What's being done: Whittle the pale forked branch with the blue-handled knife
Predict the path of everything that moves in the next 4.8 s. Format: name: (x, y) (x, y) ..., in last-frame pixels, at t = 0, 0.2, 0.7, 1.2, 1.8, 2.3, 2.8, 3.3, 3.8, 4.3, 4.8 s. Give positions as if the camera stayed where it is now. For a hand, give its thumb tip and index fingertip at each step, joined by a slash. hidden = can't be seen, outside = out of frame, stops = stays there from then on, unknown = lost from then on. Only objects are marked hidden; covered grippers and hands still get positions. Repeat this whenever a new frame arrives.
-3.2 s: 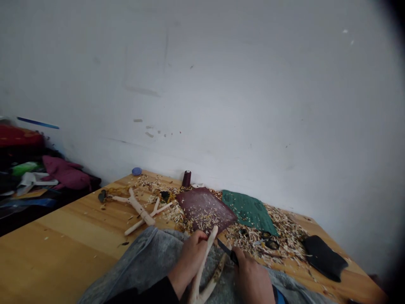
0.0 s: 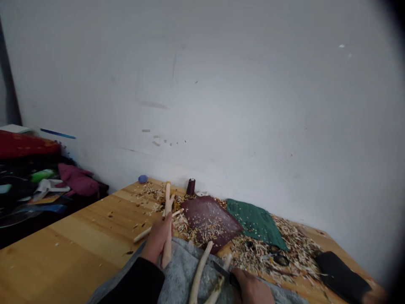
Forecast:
pale forked branch: (199, 277) (199, 277) (208, 273) (213, 277) (214, 275) (220, 278) (224, 276) (228, 279) (225, 279) (224, 285) (222, 286)
blue-handled knife: (240, 287) (241, 289) (253, 283) (258, 285) (258, 286) (262, 291) (263, 289) (263, 289) (275, 282) (259, 287) (256, 287)
carved wooden slingshot: (168, 226) (161, 217) (162, 223) stops
left hand: (173, 210)/(175, 219) (179, 218)/(178, 216) (224, 262)/(222, 260) (225, 246)/(224, 266) (225, 258)/(227, 259) (229, 266)/(228, 274) (234, 270)/(231, 281) (236, 280)/(234, 288) (236, 270)/(232, 283) (239, 286)/(236, 279) (239, 270)/(231, 278)
right hand: (242, 292)/(230, 275) (242, 291)/(230, 276) (248, 275)/(238, 262) (250, 273)/(241, 258) (249, 274)/(240, 262) (253, 279)/(242, 266) (255, 278)/(243, 267) (254, 277)/(243, 265) (267, 268)/(260, 257) (250, 279)/(240, 269) (246, 276)/(236, 266)

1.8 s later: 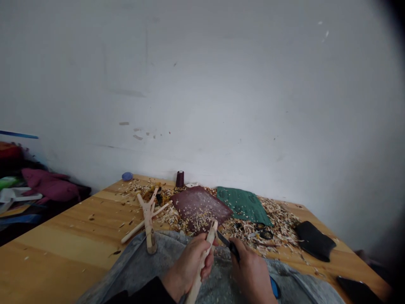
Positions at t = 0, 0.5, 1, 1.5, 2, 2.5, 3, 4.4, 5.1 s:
pale forked branch: (203, 260) (209, 262) (214, 260) (217, 262) (214, 262) (213, 268) (212, 269) (210, 269) (212, 266)
blue-handled knife: (246, 262) (249, 265) (250, 264) (250, 263) (260, 255) (246, 262) (244, 263) (245, 260) (243, 263)
left hand: (213, 243)/(215, 244) (217, 250)/(217, 256) (222, 252)/(220, 262) (224, 261)/(223, 269) (224, 252)/(221, 264) (226, 266)/(224, 260) (227, 252)/(220, 260) (228, 254)/(224, 261) (223, 262)/(221, 264)
right hand: (237, 252)/(229, 243) (241, 256)/(231, 247) (242, 256)/(232, 247) (242, 255)/(232, 246) (253, 245)/(247, 236) (238, 257)/(229, 250) (234, 255)/(225, 248) (240, 254)/(228, 240) (236, 257)/(225, 247)

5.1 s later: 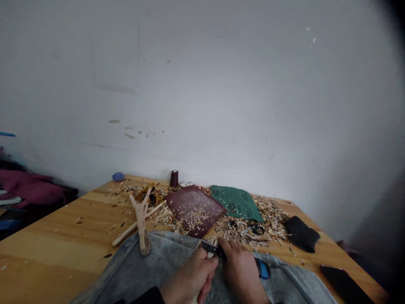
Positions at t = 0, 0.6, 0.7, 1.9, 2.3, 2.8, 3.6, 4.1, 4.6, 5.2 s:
left hand: (217, 259)/(214, 262) (216, 258)/(215, 263) (216, 259)/(214, 262) (217, 258)/(215, 264) (220, 269)/(218, 265) (218, 260)/(214, 270) (219, 267)/(217, 264) (216, 266)/(216, 267) (218, 268)/(217, 267) (220, 268)/(218, 264)
right hand: (230, 254)/(219, 245) (232, 252)/(222, 240) (234, 250)/(224, 237) (233, 251)/(223, 238) (232, 253)/(220, 242) (229, 256)/(217, 246) (231, 253)/(221, 245) (227, 254)/(218, 247) (233, 252)/(223, 241) (231, 253)/(221, 236)

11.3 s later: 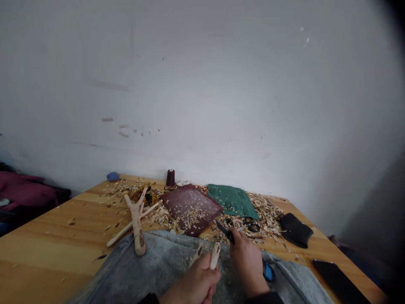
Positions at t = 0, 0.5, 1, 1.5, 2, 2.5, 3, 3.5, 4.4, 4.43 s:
pale forked branch: (212, 264) (207, 263) (203, 262) (201, 258) (194, 258) (198, 262) (197, 265) (197, 273) (193, 267) (193, 267)
blue-handled knife: (244, 250) (230, 256) (234, 255) (242, 247) (215, 241) (220, 238) (217, 241) (222, 239) (222, 246) (222, 246)
right hand: (238, 243)/(231, 233) (226, 253)/(215, 245) (228, 249)/(219, 238) (237, 240)/(229, 230) (208, 239)/(202, 235) (216, 233)/(210, 226) (213, 241)/(208, 238) (213, 237)/(210, 236) (220, 245)/(212, 241) (220, 244)/(211, 239)

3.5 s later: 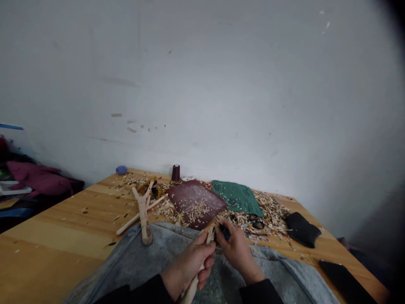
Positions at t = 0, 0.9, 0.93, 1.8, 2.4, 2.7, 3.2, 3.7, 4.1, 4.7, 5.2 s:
pale forked branch: (201, 263) (197, 258) (197, 257) (200, 249) (204, 249) (199, 246) stops
blue-handled knife: (226, 233) (226, 240) (226, 240) (227, 242) (236, 239) (232, 238) (227, 244) (227, 239) (225, 240) (228, 240) (229, 243)
left hand: (217, 244)/(218, 237) (211, 245)/(210, 243) (212, 245)/(209, 243) (213, 241)/(206, 247) (216, 247)/(211, 252) (212, 241)/(207, 246) (211, 244)/(210, 244) (210, 241)/(210, 243) (213, 231)/(208, 241) (213, 233)/(210, 241) (209, 240)/(211, 242)
right hand: (217, 230)/(214, 229) (224, 239)/(215, 234) (224, 238)/(215, 233) (221, 238)/(212, 231) (231, 231)/(223, 227) (226, 235)/(218, 224) (220, 239)/(214, 233) (222, 233)/(215, 226) (219, 233)/(213, 225) (221, 234)/(212, 226) (221, 238)/(214, 229)

